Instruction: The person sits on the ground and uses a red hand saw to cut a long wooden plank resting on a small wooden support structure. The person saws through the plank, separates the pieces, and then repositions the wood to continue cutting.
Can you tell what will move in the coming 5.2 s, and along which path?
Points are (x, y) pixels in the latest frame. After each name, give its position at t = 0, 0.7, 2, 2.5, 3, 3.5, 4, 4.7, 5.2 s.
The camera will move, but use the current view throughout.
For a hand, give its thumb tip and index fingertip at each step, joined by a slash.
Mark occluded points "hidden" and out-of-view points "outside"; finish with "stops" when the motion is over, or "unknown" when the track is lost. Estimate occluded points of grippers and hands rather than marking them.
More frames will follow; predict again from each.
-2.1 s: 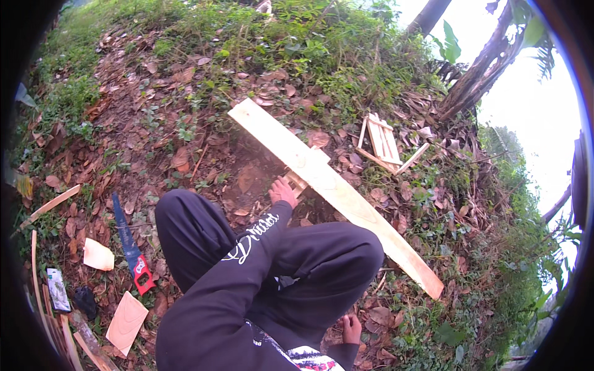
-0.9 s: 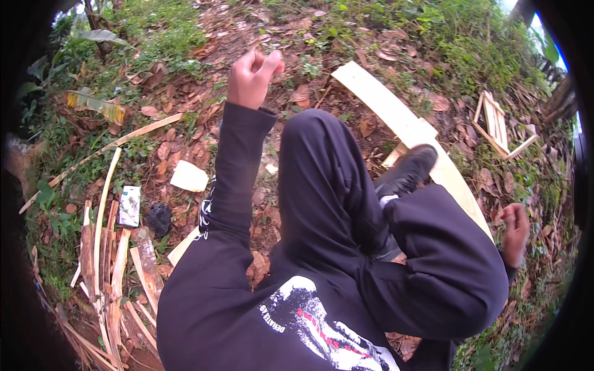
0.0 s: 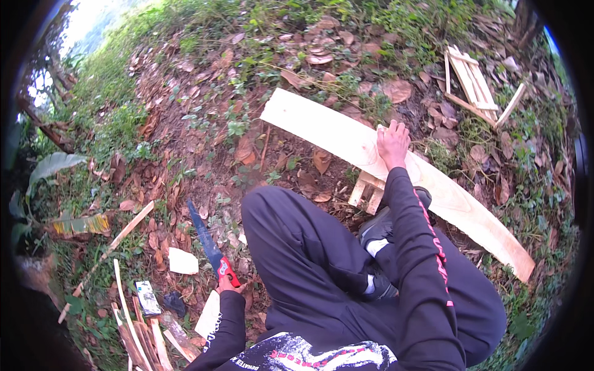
red-handled hand saw: (213, 252) (263, 143) (347, 172) (343, 187) (355, 157) (359, 159) (348, 183) (357, 169) (353, 168)
left hand: (240, 285)/(229, 279) (237, 210)/(265, 200) (332, 208)/(333, 216) (330, 219)/(329, 232) (344, 195)/(345, 203) (347, 196)/(348, 200) (334, 223)/(333, 232) (348, 200)/(350, 206) (345, 199)/(345, 207)
right hand: (381, 129)/(392, 125) (412, 134)/(415, 142) (414, 134)/(411, 150) (413, 135)/(411, 151) (411, 136)/(408, 152) (413, 134)/(410, 152) stops

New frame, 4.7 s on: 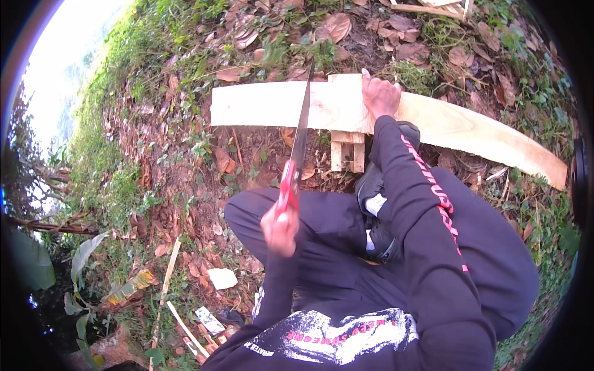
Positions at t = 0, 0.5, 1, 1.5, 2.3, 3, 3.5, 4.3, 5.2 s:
red-handled hand saw: (298, 153) (295, 153) (297, 114) (301, 159) (296, 113) (296, 119) (291, 134) (302, 127) (276, 157)
long wooden plank: (397, 113) (393, 113) (390, 108) (396, 109) (387, 113) (387, 109) (387, 113) (391, 99) (380, 108)
left hand: (286, 203)/(295, 206) (283, 203)/(292, 207) (291, 164)/(293, 174) (290, 197)/(298, 183) (292, 171)/(297, 168) (292, 169)/(294, 171) (287, 189)/(294, 186) (295, 181)/(303, 176) (281, 199)/(286, 202)
right hand: (363, 67)/(371, 86) (359, 69)/(370, 88) (359, 68)/(367, 87) (363, 68)/(371, 87) (354, 70)/(363, 89) (356, 70)/(364, 91) (356, 70)/(367, 90) (363, 59)/(370, 80) (343, 73)/(360, 88)

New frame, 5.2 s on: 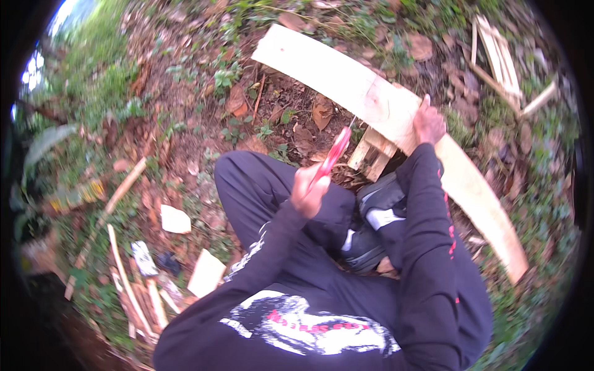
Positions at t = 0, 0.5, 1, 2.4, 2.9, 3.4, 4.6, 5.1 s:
red-handled hand saw: (347, 133) (320, 138) (337, 162) (206, 254) (205, 248) (189, 199) stops
long wooden plank: (427, 141) (422, 139) (433, 147) (437, 191) (437, 191) (430, 158) (408, 120) (414, 121)
left hand: (327, 176)/(325, 182) (323, 176)/(327, 177) (318, 202)/(321, 205) (247, 259)/(235, 256) (248, 254)/(237, 252) (223, 220)/(219, 217) (324, 44)/(316, 51) (317, 29)/(303, 34)
right hand: (424, 96)/(422, 115) (422, 104)/(423, 126) (431, 105)/(428, 125) (393, 176)/(405, 166) (391, 193)/(406, 178) (395, 129)/(410, 118) (430, 102)/(434, 125) (436, 106)/(438, 126)

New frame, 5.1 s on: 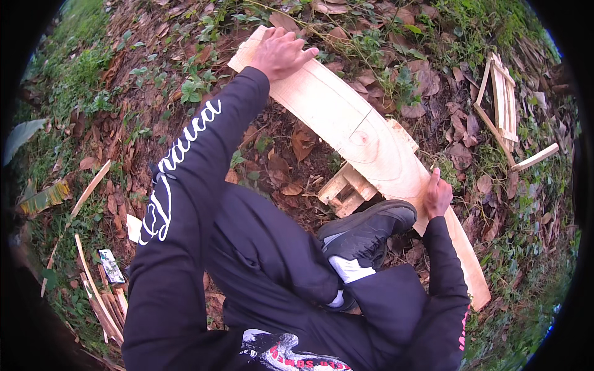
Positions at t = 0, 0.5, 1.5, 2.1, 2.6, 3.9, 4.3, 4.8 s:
long wooden plank: (408, 176) (414, 179) (401, 174) (410, 176) (415, 184) (432, 207) (414, 219) (397, 182)
left hand: (318, 50)/(296, 51) (313, 45)/(298, 37) (274, 14)/outside (288, 53)/(278, 26) (288, 60)/(283, 26) (290, 59)/(278, 49) (241, 92)/(243, 88) outside
right hand: (438, 168)/(433, 186) (440, 169)/(435, 185) (439, 167)/(434, 181) (439, 170)/(435, 181) (444, 176)/(439, 185) (425, 249)/(443, 213) (438, 194)/(446, 191) (422, 159)/(420, 175)

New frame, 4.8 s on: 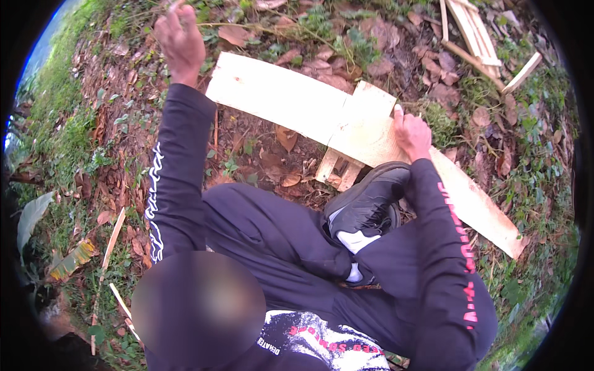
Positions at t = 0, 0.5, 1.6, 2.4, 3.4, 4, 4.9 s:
long wooden plank: (388, 141) (383, 132) (400, 143) (397, 142) (397, 138) (399, 149) (406, 141)
left hand: (200, 19)/(190, 14) (240, 51)/(230, 47) (249, 58)/(243, 48) (258, 53)/(238, 47) (250, 47)/(232, 42) (230, 50)/(228, 64) (215, 39)/(202, 49)
right hand: (397, 109)/(404, 126) (390, 105)/(397, 121) (402, 118)/(405, 121) (494, 177)/(501, 194) (494, 170)/(501, 188) (414, 81)/(425, 74) (377, 75)/(383, 72)

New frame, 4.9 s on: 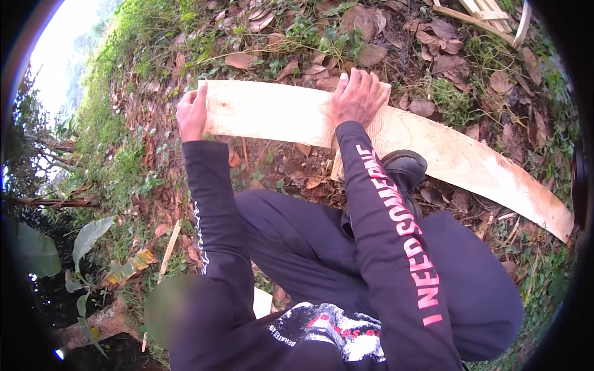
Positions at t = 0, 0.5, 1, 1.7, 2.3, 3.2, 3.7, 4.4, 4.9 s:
long wooden plank: (394, 134) (381, 146) (398, 209) (382, 153) (406, 137) (435, 207) (447, 275) (431, 279) (469, 265)
short wooden board: hidden hidden hidden hidden (285, 114) (268, 131) (176, 240) (211, 237) (231, 252)
left hand: (205, 85)/(202, 93) (197, 101)/(191, 100) (260, 120)/(240, 60) (224, 117)/(221, 99) (218, 80)/(205, 73) (265, 145)/(254, 142) (177, 250)/(170, 246) (192, 238)/(203, 227) (210, 246)/(214, 237)
right hand: (345, 76)/(355, 69) (347, 93)/(353, 81) (343, 95)/(350, 83) (343, 96)/(344, 84) (342, 91)/(343, 77) (342, 104)/(344, 91) (391, 140)/(406, 131) (463, 186)/(476, 186) (471, 159)/(490, 163)

